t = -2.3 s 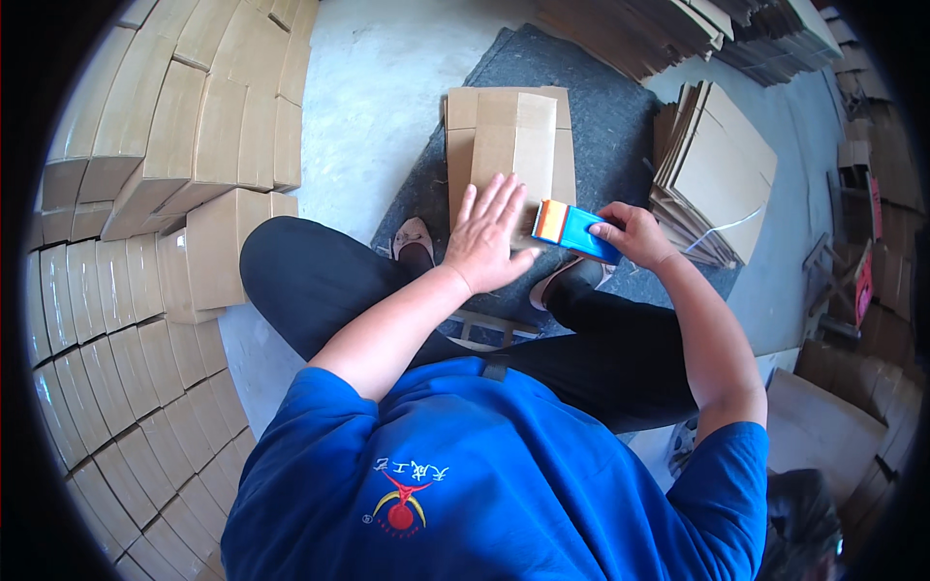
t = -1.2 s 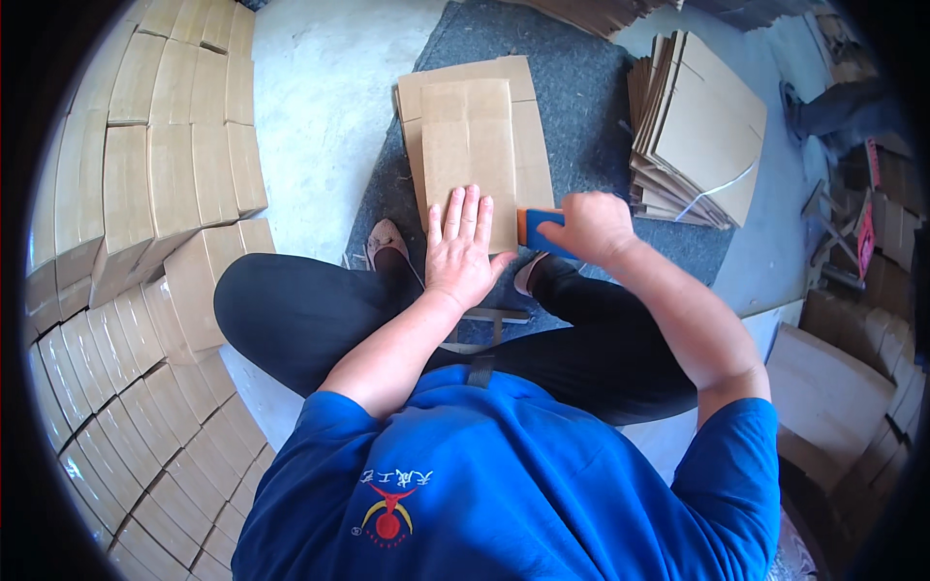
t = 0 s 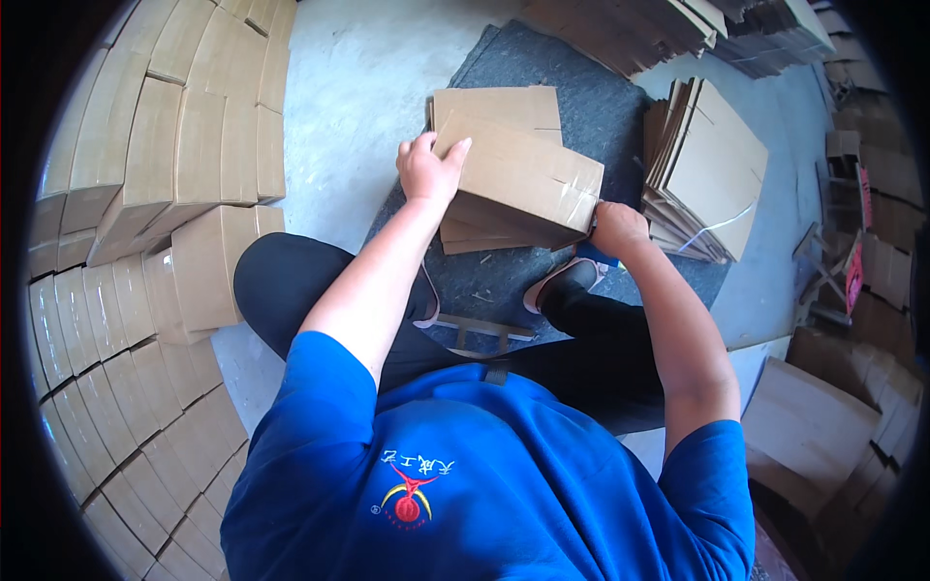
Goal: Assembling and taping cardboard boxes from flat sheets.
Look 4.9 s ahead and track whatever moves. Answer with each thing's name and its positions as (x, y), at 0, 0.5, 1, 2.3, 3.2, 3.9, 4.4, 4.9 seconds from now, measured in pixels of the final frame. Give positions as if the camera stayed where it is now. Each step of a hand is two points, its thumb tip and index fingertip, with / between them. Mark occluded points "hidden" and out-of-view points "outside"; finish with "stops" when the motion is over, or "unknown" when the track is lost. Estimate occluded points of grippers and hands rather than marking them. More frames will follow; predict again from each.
assembled brown cardboard box: (517, 180) (526, 175) (501, 167) (510, 188) (514, 191) (525, 185) (520, 179) (520, 177)
blue and orange tape dispenser: (602, 244) (646, 217) (627, 201) (518, 169) (568, 178) (638, 213) (648, 215) (629, 212)
left hand: (466, 145)/(435, 137) (472, 157)/(439, 146) (545, 141)/(600, 173) (441, 146)/(440, 155) (472, 140)/(471, 150) (474, 149)/(462, 120) (595, 221)/(578, 167) (588, 228)/(581, 170)
right hand: (595, 228)/(598, 219) (644, 204)/(655, 200) (657, 204)/(653, 187) (525, 160)/(549, 158) (576, 171)/(596, 171) (651, 213)/(659, 210) (662, 214)/(667, 210) (638, 212)/(656, 215)

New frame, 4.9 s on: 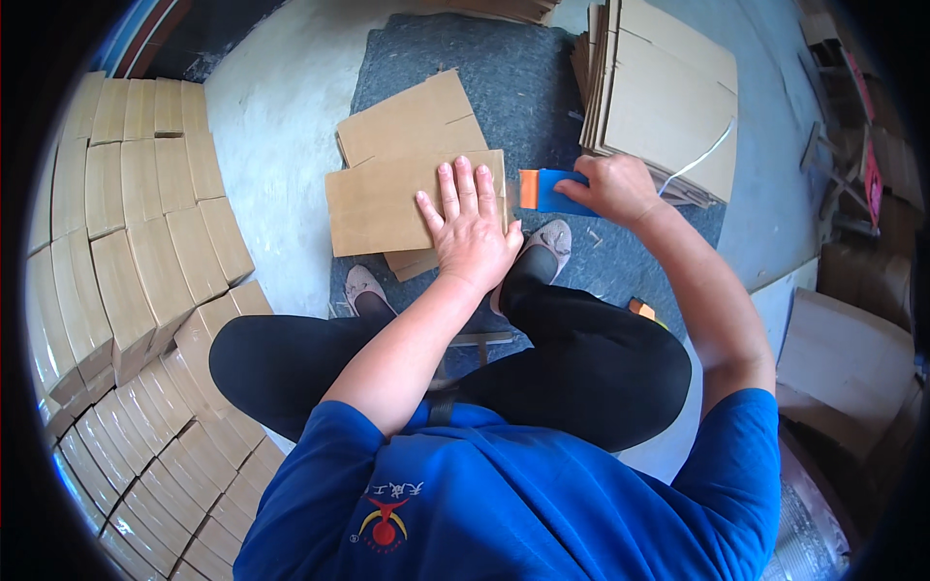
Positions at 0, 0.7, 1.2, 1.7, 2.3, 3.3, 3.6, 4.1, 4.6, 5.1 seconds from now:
assembled brown cardboard box: (411, 203) (410, 201) (406, 199) (421, 198) (188, 246) (174, 405) (168, 402) (174, 399) (176, 392) (176, 392)
blue and orange tape dispenser: (555, 192) (569, 215) (565, 194) (536, 220) (288, 216) (411, 77) (590, 80) (607, 113) (555, 138) (534, 169)
left hand: (511, 225)/(478, 166) (503, 231)/(481, 163) (502, 228)/(480, 164) (375, 197)/(350, 191) (154, 321)/(190, 297) (214, 408)/(216, 411) (207, 412)/(212, 416) (214, 430)/(219, 405) (251, 389)/(257, 389) (247, 384)/(261, 383)
right hand: (564, 189)/(592, 183) (519, 206)/(519, 182) (545, 204)/(520, 166) (551, 217)/(532, 166) (278, 196)/(214, 158) (398, 45)/outside (586, 45)/(599, 10) (607, 75)/(613, 39) (555, 107)/(575, 76) (555, 140)/(556, 112)

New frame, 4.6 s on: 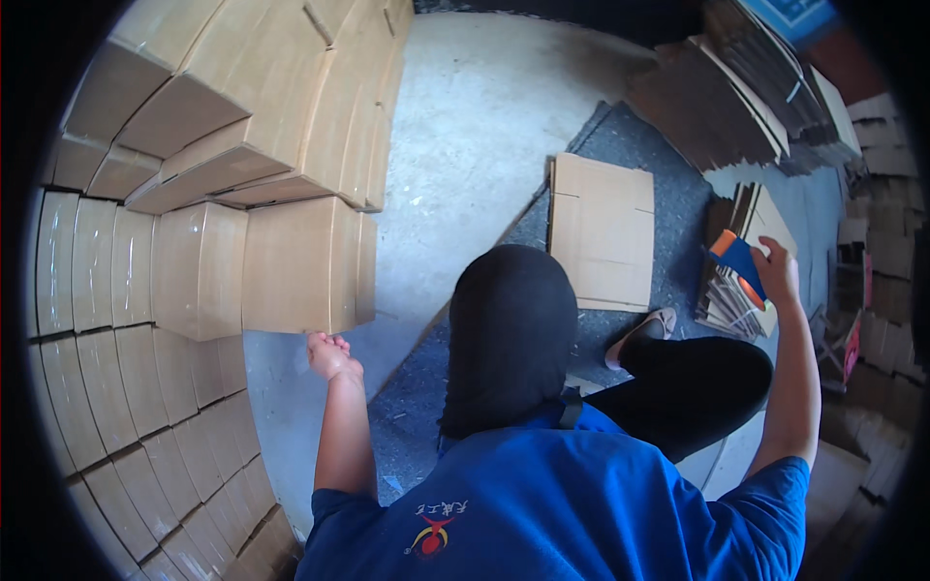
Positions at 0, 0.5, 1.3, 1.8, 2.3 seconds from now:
blue and orange tape dispenser: (740, 264) (731, 275) (751, 286) (756, 305) (750, 296)
left hand: (312, 330)/(321, 333) (310, 322)/(317, 331) (521, 182)/(511, 177) (559, 292)/(536, 279) (581, 291)/(554, 290)
right hand: (754, 250)/(761, 239) (752, 267)/(752, 253) (776, 284)/(777, 267) (781, 305)/(783, 285) (779, 298)/(781, 277)

